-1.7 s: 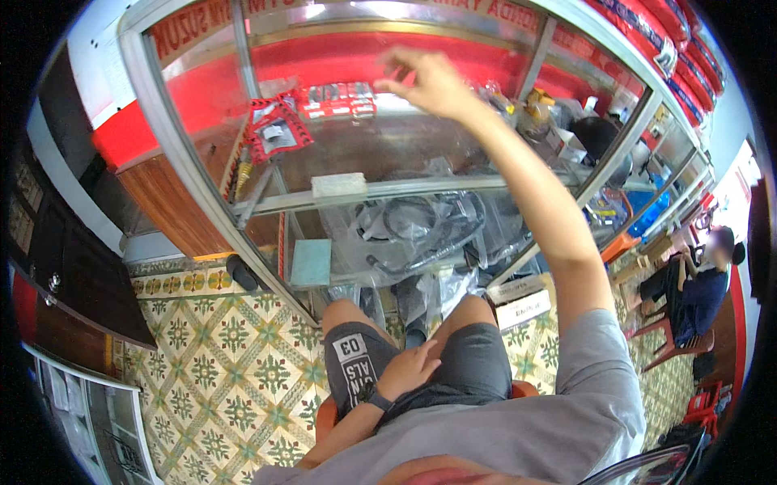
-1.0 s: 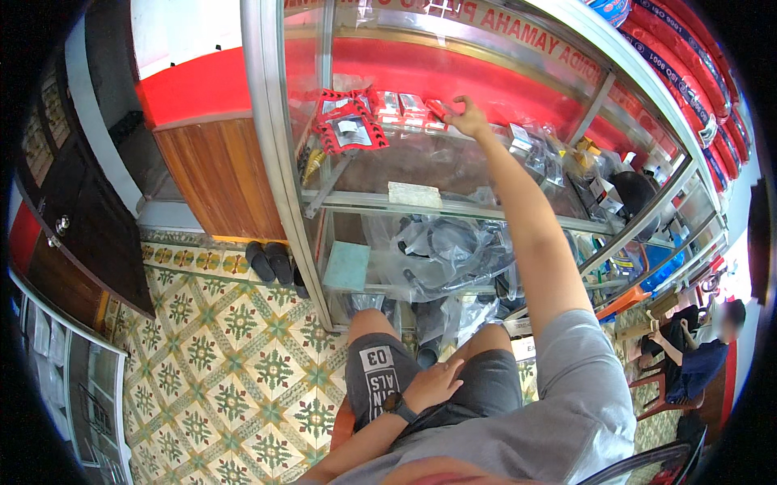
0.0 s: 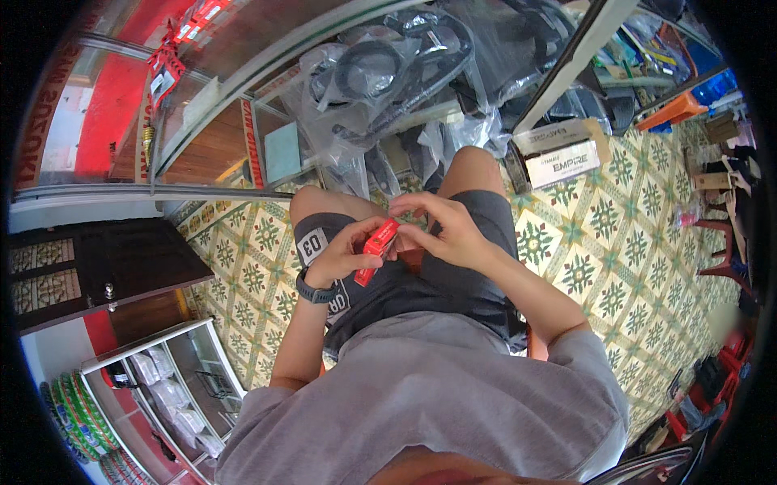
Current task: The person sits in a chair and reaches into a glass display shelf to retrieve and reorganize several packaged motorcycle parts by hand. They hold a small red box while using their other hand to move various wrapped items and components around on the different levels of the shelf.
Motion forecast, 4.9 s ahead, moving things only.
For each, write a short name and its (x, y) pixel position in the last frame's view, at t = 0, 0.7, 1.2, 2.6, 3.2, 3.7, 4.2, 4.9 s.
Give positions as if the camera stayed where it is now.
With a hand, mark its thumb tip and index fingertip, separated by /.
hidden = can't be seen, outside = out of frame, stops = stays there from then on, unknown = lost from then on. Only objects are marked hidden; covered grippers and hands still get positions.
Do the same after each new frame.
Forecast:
red parts box: (376, 251) (393, 217) (383, 224) (244, 125) outside stops
red parts box: (209, 5) (209, 5) (209, 5) (209, 5) outside (194, 4) (362, 223) (352, 209)
part in clear plastic bag: hidden hidden (429, 231) (247, 35) stops
left hand: (377, 257)/(395, 224) (356, 204)/(396, 209) (412, 259)/(396, 205) (312, 213)/(335, 189) (343, 202)/(359, 194) (341, 204)/(358, 195) (353, 216)/(351, 201) (357, 205)/(330, 187)
right hand: (405, 231)/(395, 202) (420, 199)/(410, 180) (431, 207)/(405, 206) (247, 141)/(214, 130) outside outside (385, 235)/(381, 215) (398, 199)/(389, 185)

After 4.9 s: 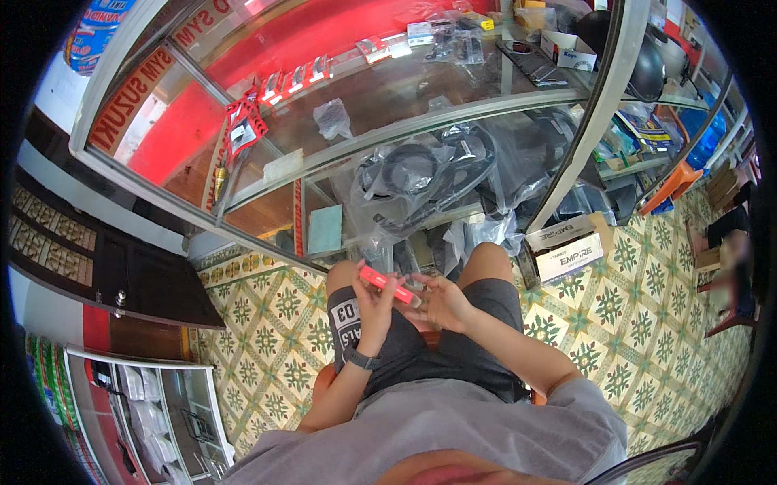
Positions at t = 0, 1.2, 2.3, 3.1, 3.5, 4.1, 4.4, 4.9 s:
red parts box: (386, 285) (400, 291) (320, 58) (341, 60) (354, 61) stops
red parts box: (272, 87) (272, 87) (272, 87) (295, 70) (329, 188) (375, 288) (369, 288) (379, 284)
part in clear plastic bag: (415, 289) (355, 96) (347, 103) stops
left hand: (392, 281)/(370, 264) (371, 279)/(392, 281) (372, 278)/(391, 270) (382, 278)/(401, 273) (372, 278)/(387, 264) (364, 279)/(381, 281) (362, 280)/(373, 278) (377, 280)/(359, 271)
right hand: (425, 281)/(418, 270) (368, 97)/(349, 80) (307, 74)/(311, 54) (298, 70)/(312, 32) (357, 223)/(351, 161) (384, 299)/(377, 270) (383, 301)/(372, 269) (406, 279)/(407, 264)

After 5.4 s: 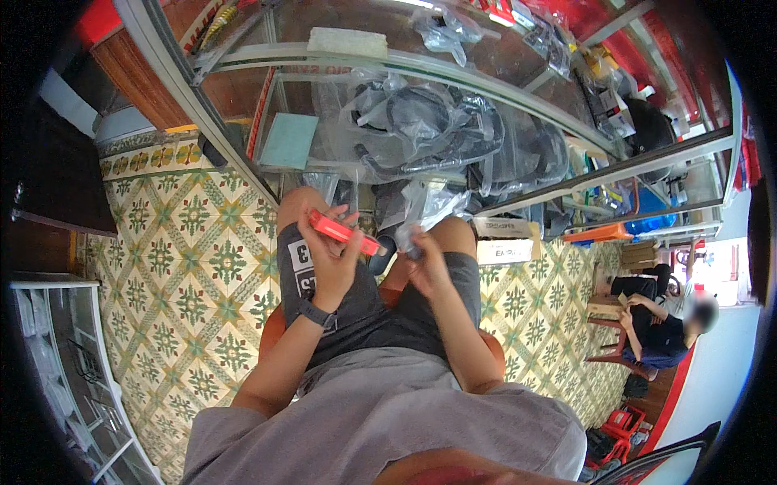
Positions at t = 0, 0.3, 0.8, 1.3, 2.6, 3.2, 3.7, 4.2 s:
red parts box: (344, 233) (365, 231) (365, 228) (467, 63) hidden (520, 9) stops
red parts box: outside outside outside outside outside (371, 240) (344, 220) (357, 234)
part in clear plastic bag: (409, 240) (541, 110) (475, 49) hidden (482, 56) stops
left hand: (365, 237)/(313, 204) (366, 225)/(354, 211) (343, 214)/(362, 209) (325, 213)/(358, 207) (350, 222)/(371, 219) (375, 241)/(365, 215) (340, 216)/(347, 213) (358, 226)/(367, 228)
right hand: (417, 236)/(410, 225) (541, 116)/(556, 99) (465, 76)/(484, 40) (495, 104)/(517, 74) outside (393, 264)/(393, 242) (372, 248)/(369, 214) (391, 253)/(380, 217)

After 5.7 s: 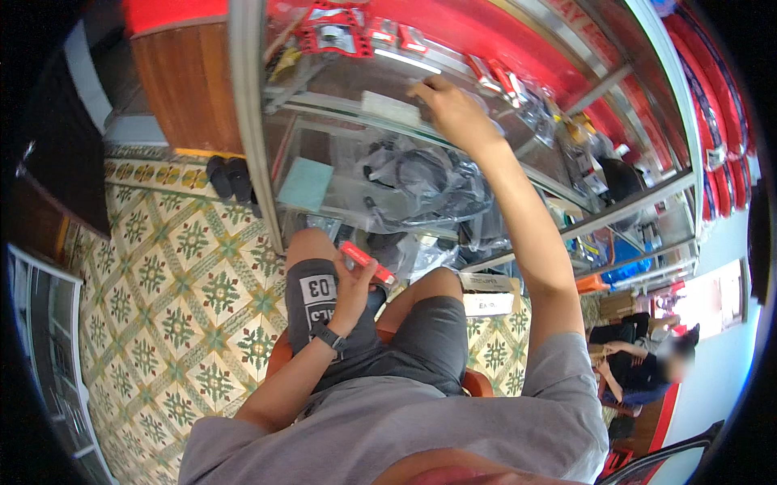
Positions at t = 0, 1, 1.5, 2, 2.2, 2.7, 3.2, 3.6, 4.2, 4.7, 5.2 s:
red parts box: (367, 263) (478, 55) (483, 67) (487, 78) stops
red parts box: (413, 39) (413, 39) (415, 34) (426, 208) (366, 279) (346, 263) (356, 267) (333, 261) (351, 263) (361, 264) (493, 61)
part in clear plastic bag: hidden hidden hidden hidden hidden hidden (369, 293) (380, 280) (509, 120) (501, 120) (501, 120)
left hand: (372, 262)/(351, 249) (360, 258)/(380, 259) (364, 262)/(381, 260) (362, 259)/(364, 245) (365, 266)/(365, 256) (353, 258)/(347, 256) (375, 280)/(339, 235) (363, 267)/(309, 233) (357, 258)/(335, 242) (345, 252)/(371, 249) (352, 255)/(383, 252)
right hand: (435, 110)/(416, 93) (471, 43)/(481, 23) (413, 40)/(443, 28) (448, 239)/(452, 197) (386, 295)/(392, 270) (370, 289)/(382, 255) (380, 275)/(358, 274) (393, 274)/(383, 266) (512, 124)/(518, 110) (373, 285)/(359, 252) (483, 38)/(503, 19)

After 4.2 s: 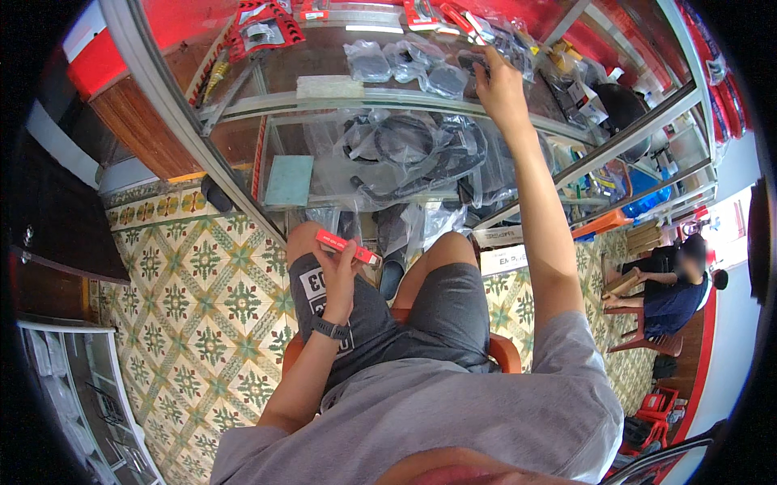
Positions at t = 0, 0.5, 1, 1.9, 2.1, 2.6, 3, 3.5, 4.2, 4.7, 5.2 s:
red parts box: (348, 249) (352, 250) (437, 4) (431, 11) stops
red parts box: (316, 8) (316, 8) (316, 8) (331, 6) (314, 9) (388, 11) (365, 253) (373, 261) (375, 267) (382, 265) (373, 275)
left hand: (348, 244)/(325, 232) (332, 242)/(358, 232) (342, 242)/(374, 232) (382, 249)/(401, 245) (378, 254)/(394, 251) (370, 246)/(382, 239) (360, 249)/(339, 224) (368, 276)/(369, 241) (371, 283)/(371, 246) (393, 282)/(359, 230) (396, 295)/(348, 240)
right hand: (476, 65)/(478, 48) (361, 272)/(337, 242) outside (321, 4)/outside (306, 13)/outside (411, 38)/(417, 8) (385, 271)/(392, 234) (389, 261)/(393, 233) (388, 252)/(375, 251) (382, 256)/(367, 257) (385, 252)/(354, 267)

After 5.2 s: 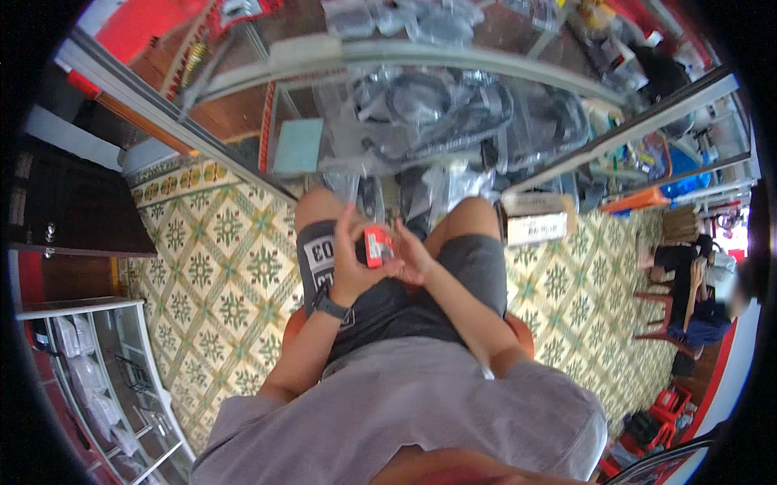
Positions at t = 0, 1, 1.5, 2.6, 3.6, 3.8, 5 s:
red parts box: (378, 245) (369, 216) (350, 227) outside stops
part in clear plastic bag: (395, 246) outside stops
left hand: (402, 267)/(351, 208) (318, 205)/(354, 202) (315, 211)/(355, 202) (351, 218)/(387, 215) (424, 245)/(414, 190) (360, 236)/(353, 212) outside
right hand: (399, 218)/(367, 232) (393, 7)/outside (344, 250)/(316, 218) (373, 339)/(351, 322) (484, 249)/(427, 208) (637, 383)/(600, 353) (368, 211)/(370, 201)

